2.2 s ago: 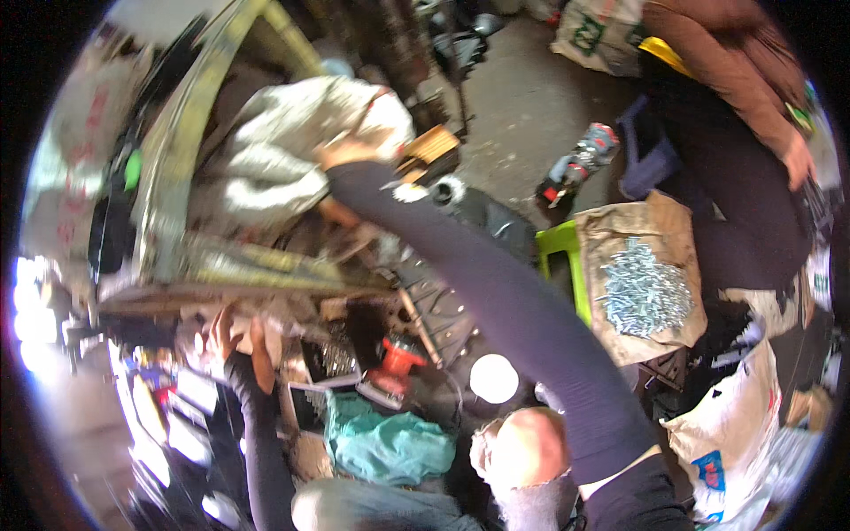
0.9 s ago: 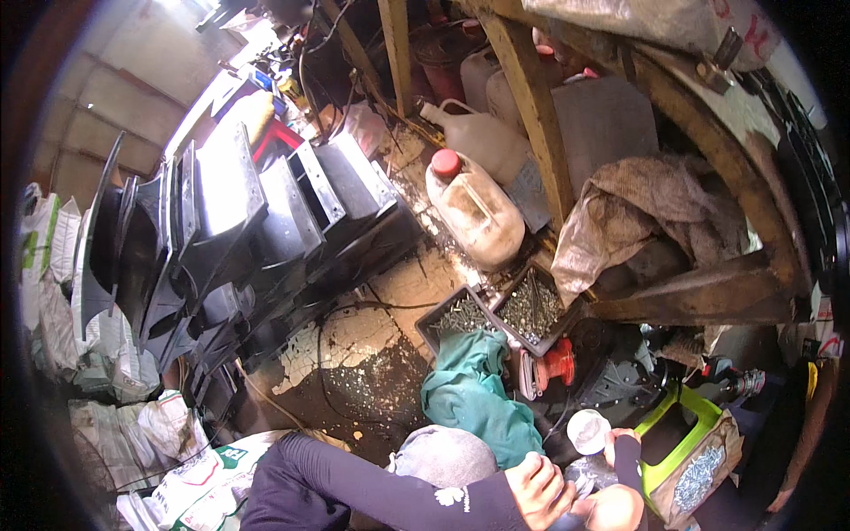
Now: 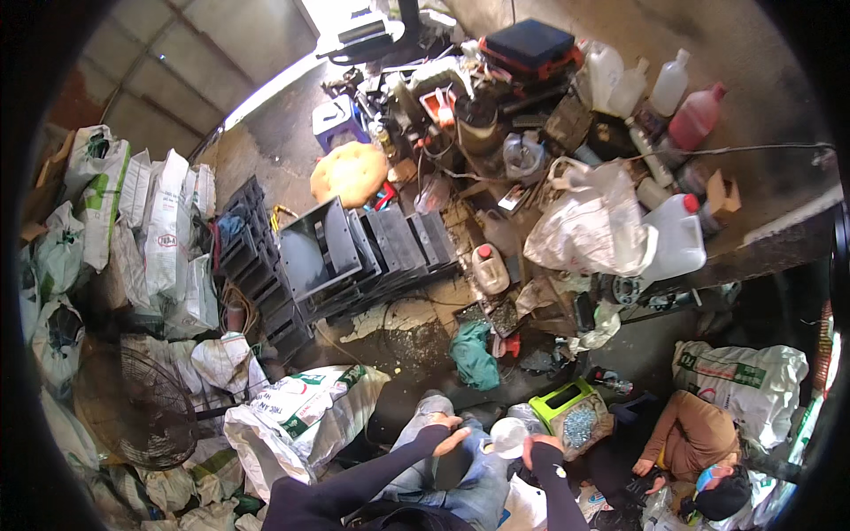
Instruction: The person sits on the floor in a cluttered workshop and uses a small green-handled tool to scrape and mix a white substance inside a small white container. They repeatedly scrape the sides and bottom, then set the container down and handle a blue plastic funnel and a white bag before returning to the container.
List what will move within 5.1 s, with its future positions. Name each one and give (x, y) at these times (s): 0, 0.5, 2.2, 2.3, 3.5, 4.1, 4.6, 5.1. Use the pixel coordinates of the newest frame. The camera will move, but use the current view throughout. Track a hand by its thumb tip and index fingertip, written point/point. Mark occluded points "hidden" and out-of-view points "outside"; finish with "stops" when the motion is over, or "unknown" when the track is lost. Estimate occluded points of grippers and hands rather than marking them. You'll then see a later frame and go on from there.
small white plastic container: (509, 437) (465, 402) (378, 324) (378, 323) (387, 320) (384, 319) (383, 323) (391, 320)
knife with yellow-green handle: hidden hidden hidden hidden (482, 117) (478, 129) (491, 127) (486, 139)
left hand: (466, 430)/(458, 420) (446, 402)/(449, 377) (363, 308)/(374, 297) (363, 307)/(374, 296) (372, 300)/(383, 296) (370, 304)/(381, 292) (367, 307)/(379, 296) (374, 310)/(385, 298)
right hand: (526, 439)/(531, 445) (483, 403)/(494, 408) (524, 139)/(530, 133) (531, 136)/(538, 130) (482, 125)/(486, 120) (509, 132)/(505, 133) (496, 134)/(503, 132) (485, 147)/(494, 145)

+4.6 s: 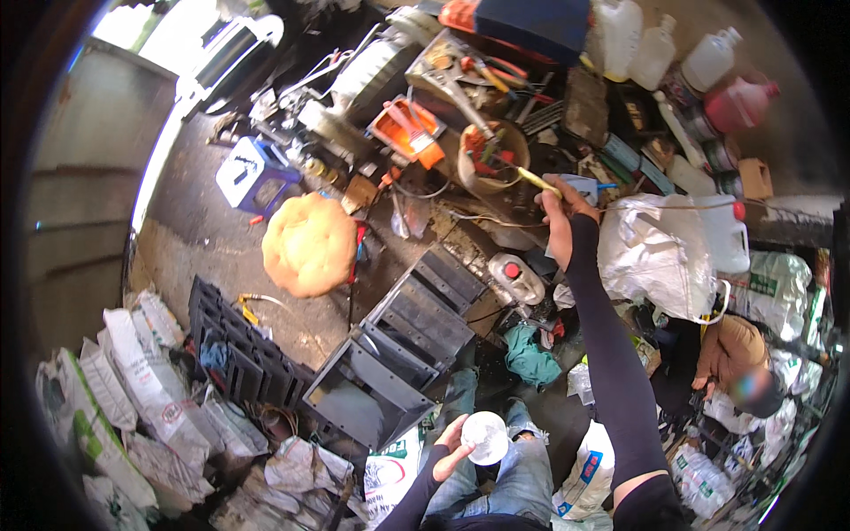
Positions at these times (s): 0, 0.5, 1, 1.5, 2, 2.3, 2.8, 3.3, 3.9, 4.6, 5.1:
small white plastic container: (485, 437) (492, 434) (495, 430) (497, 432) (491, 437) (493, 437) (484, 441) (486, 443) (478, 441) (504, 443) (581, 466)
knife with yellow-green handle: (529, 177) (515, 184) (525, 188) (534, 188) (545, 195) (544, 198) (526, 207) (516, 217) (532, 372) (581, 419) (637, 438)
left hand: (474, 445)/(465, 415) (481, 443)/(472, 412) (485, 439)/(475, 408) (485, 441)/(479, 412) (480, 447)/(471, 418) (483, 446)/(475, 417) (473, 450)/(467, 421) (474, 452)/(468, 423) (467, 449)/(462, 419) (493, 450)/(491, 419) (576, 475)/(574, 450)
right hand: (547, 195)/(547, 179) (523, 203)/(527, 189) (546, 211)/(545, 198) (556, 202)/(554, 191) (569, 218)/(565, 203) (565, 230)/(563, 217) (533, 241)/(534, 225) (515, 254)/(518, 242) (523, 375)/(532, 371) (583, 421)/(589, 420) (642, 435)/(642, 437)

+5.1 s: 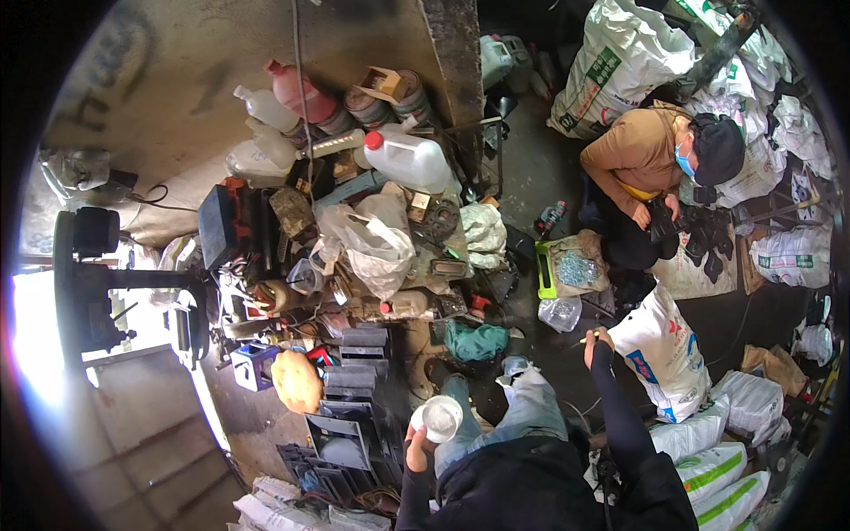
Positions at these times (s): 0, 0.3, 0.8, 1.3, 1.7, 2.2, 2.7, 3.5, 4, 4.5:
small white plastic container: (438, 419) (442, 412) (410, 445) (388, 456) (404, 428) (418, 376) (419, 375) (434, 387) (431, 374) (440, 325)
knife with yellow-green handle: (584, 340) (600, 309) (587, 349) (568, 316) hidden hidden hidden hidden hidden hidden
large white jug with red cap: (408, 159) (408, 159) (408, 159) (408, 159) (408, 159) (406, 157) (462, 161) (448, 167) (409, 157) (412, 160)
left hand: (420, 429)/(423, 410) (425, 424)/(428, 405) (397, 457)/(398, 438) (378, 467)/(375, 450) (392, 441)/(392, 426) (394, 391)/(401, 375) (404, 393)/(404, 379) (418, 406)/(416, 393) (416, 370)/(420, 361) (423, 327)/(430, 314)
right hand: (587, 332)/(591, 334) (599, 324)/(603, 324) (594, 356)/(593, 352) (578, 319)/(577, 314) (485, 225)/(487, 219) (392, 162)/(394, 160) (468, 159)/(477, 152) (447, 162)/(451, 162) (406, 172)/(403, 161) (591, 365)/(595, 360)

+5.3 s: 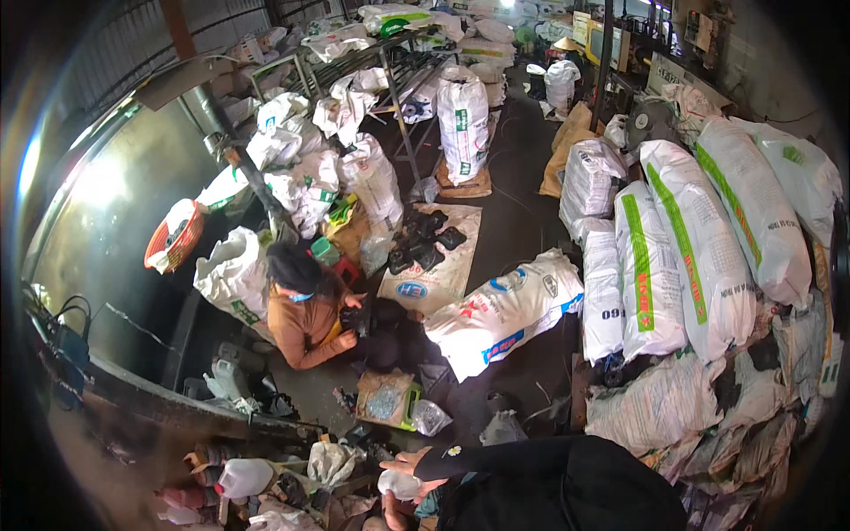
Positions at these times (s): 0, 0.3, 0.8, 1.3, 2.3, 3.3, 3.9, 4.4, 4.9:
small white plastic container: (398, 483) (429, 395) (515, 315) (519, 296) (551, 222) (525, 123) (530, 89) (527, 76) (529, 66)
left hand: (383, 488)/(398, 479) (412, 404)/(423, 393) (494, 321)/(486, 322) (473, 351)/(470, 352) (436, 334)/(438, 345) (464, 155)/(467, 157) (481, 145)/(482, 151) (490, 116)/(491, 120) (496, 95)/(498, 98)
right hand: (421, 500)/(382, 466) (449, 390)/(439, 375) (532, 308)/(521, 302) (533, 289)/(530, 287) (563, 218)/(560, 223) (535, 120)/(535, 127) (534, 85)/(535, 93) (530, 71)/(534, 81) (531, 63)/(533, 70)

